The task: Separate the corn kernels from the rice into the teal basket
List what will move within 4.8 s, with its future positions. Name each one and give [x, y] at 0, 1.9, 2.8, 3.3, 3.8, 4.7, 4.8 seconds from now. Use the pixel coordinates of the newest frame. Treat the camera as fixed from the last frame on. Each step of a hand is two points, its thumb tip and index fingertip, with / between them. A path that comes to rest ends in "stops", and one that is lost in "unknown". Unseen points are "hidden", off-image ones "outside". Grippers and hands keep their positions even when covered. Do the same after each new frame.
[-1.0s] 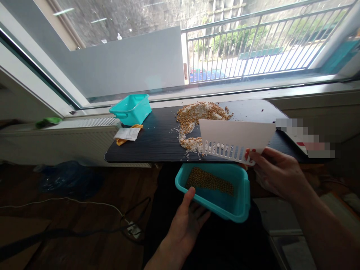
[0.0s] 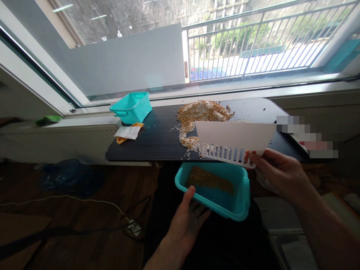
white slotted plastic scraper: [233, 142] [232, 138] [230, 137] [229, 137] [233, 140] [252, 136] [254, 136]

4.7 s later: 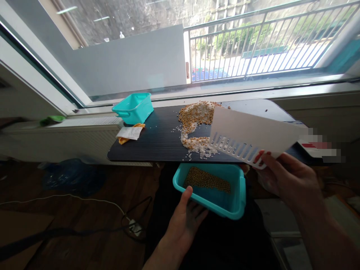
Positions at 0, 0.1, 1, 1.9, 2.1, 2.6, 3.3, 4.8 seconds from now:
teal basket with corn kernels: [210, 190] [208, 190] [216, 189] [218, 190] [218, 189] [220, 189] [217, 190] [215, 191]
white slotted plastic scraper: [254, 138] [256, 137] [235, 155] [248, 141] [254, 133] [237, 133] [241, 141] [235, 149]
left hand: [189, 184]/[197, 186] [188, 185]/[196, 186] [194, 186]/[201, 187] [196, 181]/[202, 184] [198, 179]/[204, 183] [197, 179]/[203, 182] [193, 182]/[203, 186] [192, 183]/[201, 186]

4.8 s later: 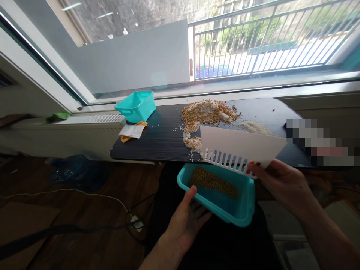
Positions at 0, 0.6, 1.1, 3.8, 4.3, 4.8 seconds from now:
white slotted plastic scraper: [239, 151] [230, 149] [230, 144] [246, 138] [244, 142] [240, 138]
right hand: [247, 164]/[249, 168] [240, 162]/[243, 166] [240, 156]/[242, 159] [249, 149]/[250, 153] [250, 155]/[252, 156] [248, 151]/[249, 154]

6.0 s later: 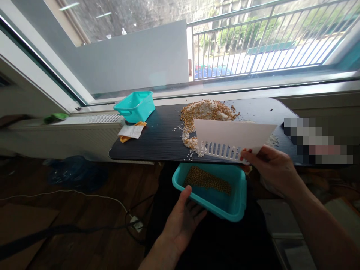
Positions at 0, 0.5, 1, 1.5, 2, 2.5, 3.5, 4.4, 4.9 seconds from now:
white slotted plastic scraper: [232, 140] [232, 136] [229, 140] [239, 140] [233, 139] [228, 140] [223, 148] [249, 142] [225, 149]
right hand: [239, 152]/[242, 156] [239, 147]/[242, 152] [240, 151]/[244, 156] [240, 154]/[244, 156] [239, 150]/[242, 153] [237, 150]/[240, 155] [228, 162]/[230, 165] [245, 158]/[248, 162] [225, 163]/[228, 168]

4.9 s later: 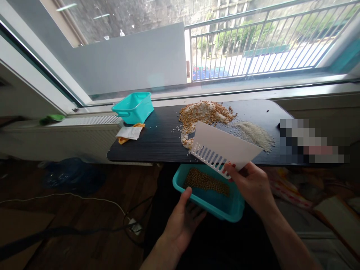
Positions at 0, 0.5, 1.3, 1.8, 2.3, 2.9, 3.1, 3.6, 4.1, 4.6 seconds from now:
white slotted plastic scraper: [223, 150] [226, 144] [230, 135] hidden hidden [230, 139] [229, 142] [225, 146] [230, 145] [236, 145]

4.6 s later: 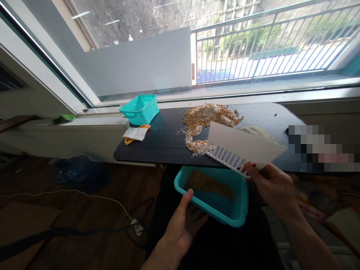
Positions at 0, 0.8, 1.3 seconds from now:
white slotted plastic scraper: [242, 149] [237, 141] [228, 145]
right hand: [244, 163]/[246, 167] [242, 155]/[244, 158] [237, 158]/[239, 160]

